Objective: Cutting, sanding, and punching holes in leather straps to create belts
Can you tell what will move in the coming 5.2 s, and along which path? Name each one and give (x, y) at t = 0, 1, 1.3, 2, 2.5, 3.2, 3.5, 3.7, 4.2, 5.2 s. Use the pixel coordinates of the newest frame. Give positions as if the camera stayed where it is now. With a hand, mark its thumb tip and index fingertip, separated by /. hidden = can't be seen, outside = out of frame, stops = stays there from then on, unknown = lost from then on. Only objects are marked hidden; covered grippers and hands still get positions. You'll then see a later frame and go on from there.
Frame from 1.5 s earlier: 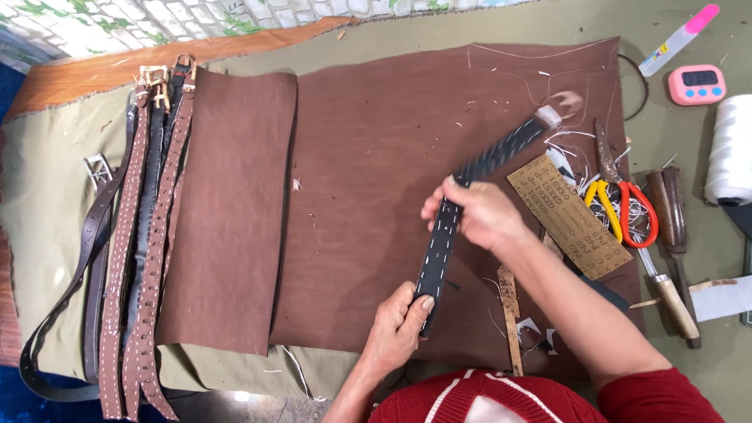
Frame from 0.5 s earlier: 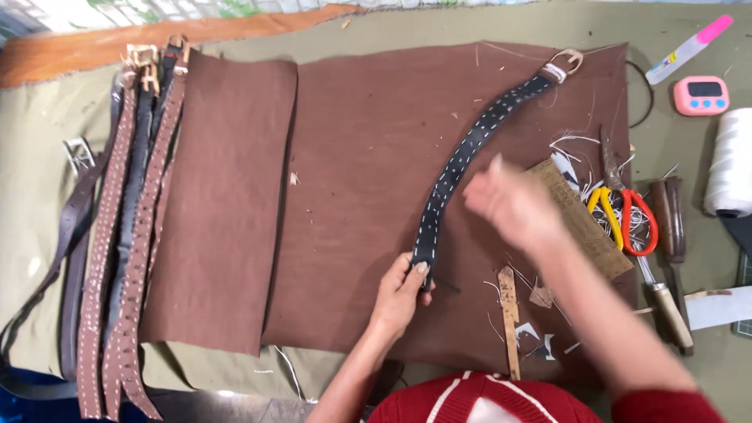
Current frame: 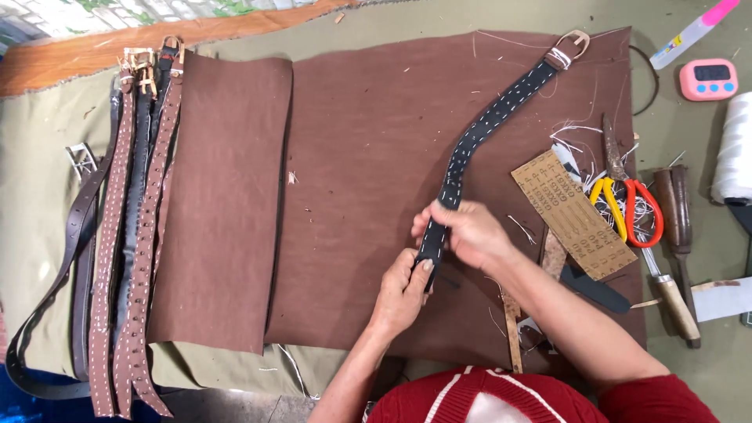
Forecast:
brown and black stitched belt with oval buckle: (459, 159) (464, 217) (456, 230) (456, 249) (447, 249) (435, 312) (439, 312) (443, 319) (459, 299) (507, 209)
left hand: (427, 262)/(433, 271) (375, 331)/(376, 302) (424, 220)/(442, 202) (453, 221)/(472, 217) (428, 210)/(445, 207) (406, 209)/(429, 245) (463, 237)/(457, 263) (470, 252)/(475, 269) (469, 255)/(480, 262) (452, 310)/(457, 324)
right hand: (428, 202)/(422, 214) (503, 123)/(491, 133) (438, 221)/(435, 236) (442, 245)/(439, 280) (444, 262)/(435, 287) (458, 261)/(430, 218) (449, 276)/(434, 209) (441, 279)/(454, 277) (450, 238)/(438, 242) (590, 45)/(573, 67)

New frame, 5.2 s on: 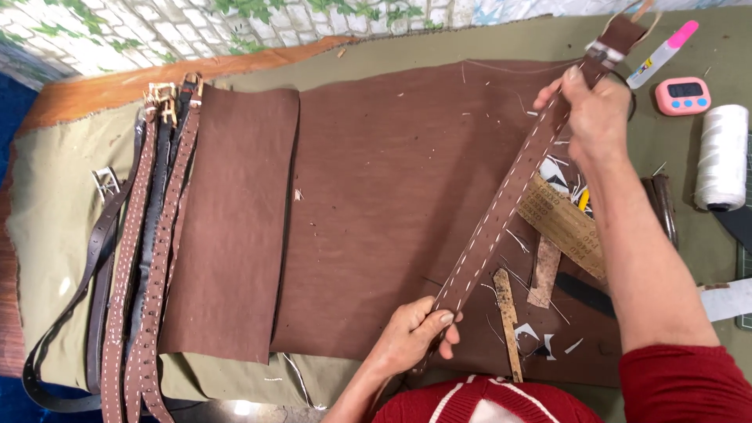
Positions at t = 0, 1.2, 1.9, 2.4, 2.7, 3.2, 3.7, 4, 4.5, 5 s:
brown and black stitched belt with oval buckle: (498, 217) (469, 203) (469, 211) (468, 202) (471, 215) (474, 209) (443, 213) (443, 212) (443, 204) (438, 203)
awl with light wooden handle: (660, 293) (660, 293) (660, 293) (660, 293) (660, 293) (660, 293) (660, 293) (660, 293) (661, 296) (690, 334)
left hand: (451, 315)/(456, 329) (445, 301)/(456, 305) (438, 301)/(450, 304) (429, 307)/(437, 315) (428, 318)/(436, 326) (414, 333)/(414, 351) (377, 317)/(379, 320) (366, 306)/(364, 309) (361, 295)/(360, 305) (356, 300)/(351, 293)
right hand: (565, 69)/(552, 89) (443, 264)/(437, 283) (476, 192)/(455, 207) (451, 196)/(450, 210) (481, 159)/(475, 172) (489, 144)/(484, 159) (589, 201)/(586, 192) (676, 258)/(672, 259) (640, 306)/(659, 287) (684, 346)/(686, 331)

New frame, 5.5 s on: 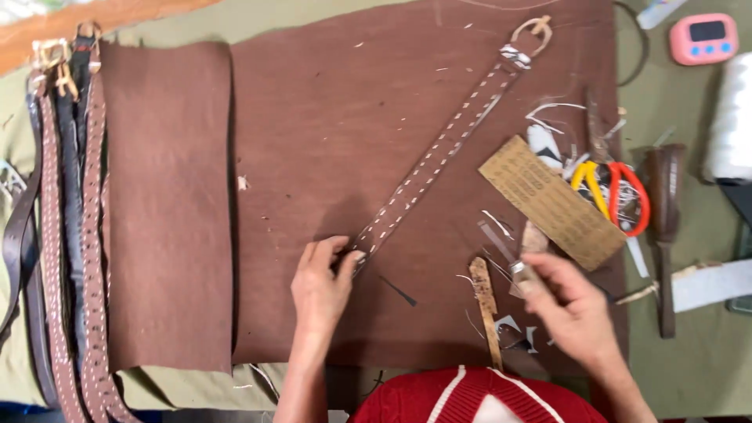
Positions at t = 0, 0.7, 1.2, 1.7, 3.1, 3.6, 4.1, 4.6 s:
brown and black stitched belt with oval buckle: (431, 162) (426, 173) (422, 175) (419, 177) (418, 176) (421, 176) (413, 178) (413, 176)
awl with light wooden handle: (524, 277) (448, 275) (451, 268) (449, 261) (439, 244) (436, 244) (430, 239) (431, 231)
left hand: (357, 254)/(345, 241) (370, 260)/(363, 249) (393, 242)/(400, 222) (393, 245)/(399, 215) (394, 240)/(394, 222) (390, 240)/(392, 220) (388, 240)/(390, 225) (390, 235)/(391, 217)
right hand: (528, 289)/(528, 260) (461, 289)/(454, 263) (465, 284)/(460, 257) (463, 277)/(459, 251) (452, 249)/(445, 238) (451, 249)/(441, 233) (483, 266)/(463, 241) (475, 248)/(468, 222)

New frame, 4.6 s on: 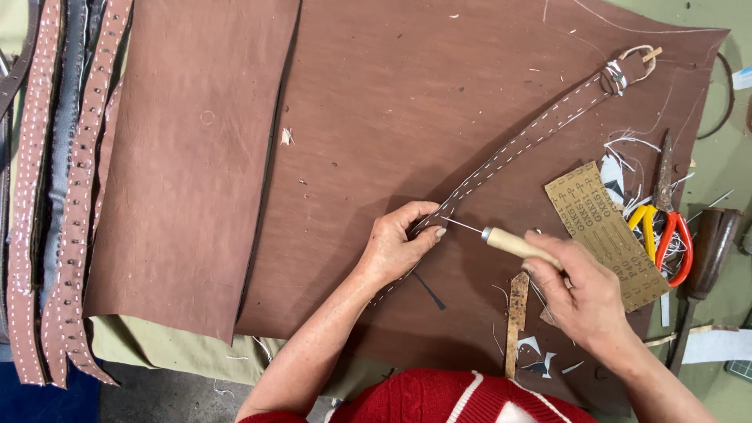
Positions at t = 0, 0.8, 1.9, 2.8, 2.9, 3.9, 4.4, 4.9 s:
awl with light wooden handle: (501, 240) (493, 241) (490, 240) (487, 249) (487, 249) (496, 253) stops
right hand: (532, 266)/(530, 237) (517, 270)/(512, 251) (503, 262)/(499, 247) (510, 254)/(499, 241) (503, 261)/(497, 245) (506, 281)/(512, 256) (512, 293)/(518, 266) (526, 266)/(509, 253)

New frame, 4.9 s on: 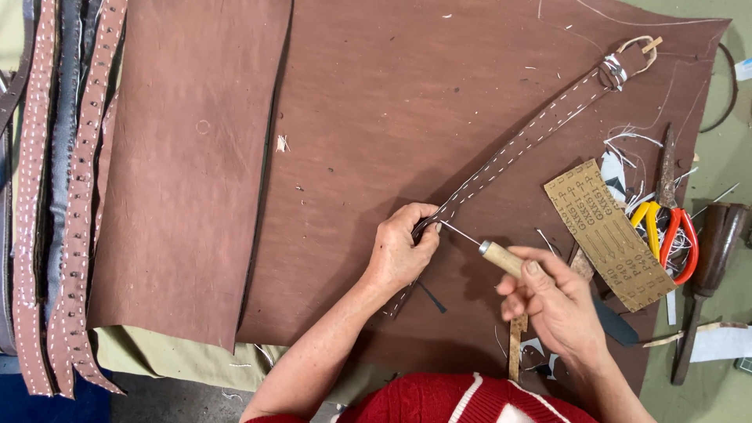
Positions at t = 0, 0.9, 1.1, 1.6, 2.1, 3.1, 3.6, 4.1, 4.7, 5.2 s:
brown and black stitched belt with oval buckle: (484, 176) (487, 174) (483, 177) (481, 178) (482, 181) (488, 190) (486, 193) (486, 193) (485, 194) (478, 194)
awl with light wooden handle: (497, 255) (487, 271) (488, 270) (521, 263) (507, 259) (495, 267) (492, 266) (490, 266) (489, 271) (493, 265)
right hand: (528, 267)/(511, 254) (503, 287)/(488, 285) (483, 295)/(496, 257) (526, 279)/(525, 252) (511, 273)/(511, 249) (501, 280)/(494, 261) (501, 277)/(488, 265) (495, 276)/(486, 264) (495, 281)/(485, 268) (494, 289)/(504, 260)

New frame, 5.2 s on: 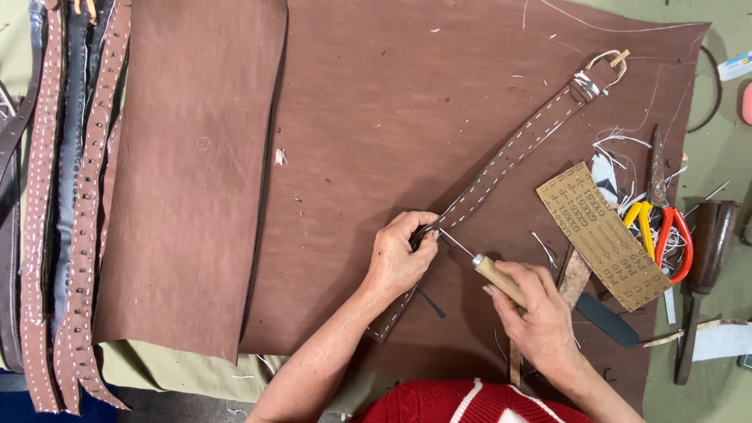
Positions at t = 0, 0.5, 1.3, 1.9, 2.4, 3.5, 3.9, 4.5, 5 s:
awl with light wooden handle: (489, 269) (488, 271) (523, 263) (502, 261) (506, 261) (494, 261) (490, 261) (496, 261) (496, 259)
right hand: (491, 292)/(500, 263) (498, 298)/(497, 271) (530, 288)/(528, 259) (510, 282)/(508, 260) (515, 286)/(517, 253) (499, 284)/(497, 256) (496, 280)/(487, 268) (508, 287)/(513, 259) (507, 281)/(509, 255)

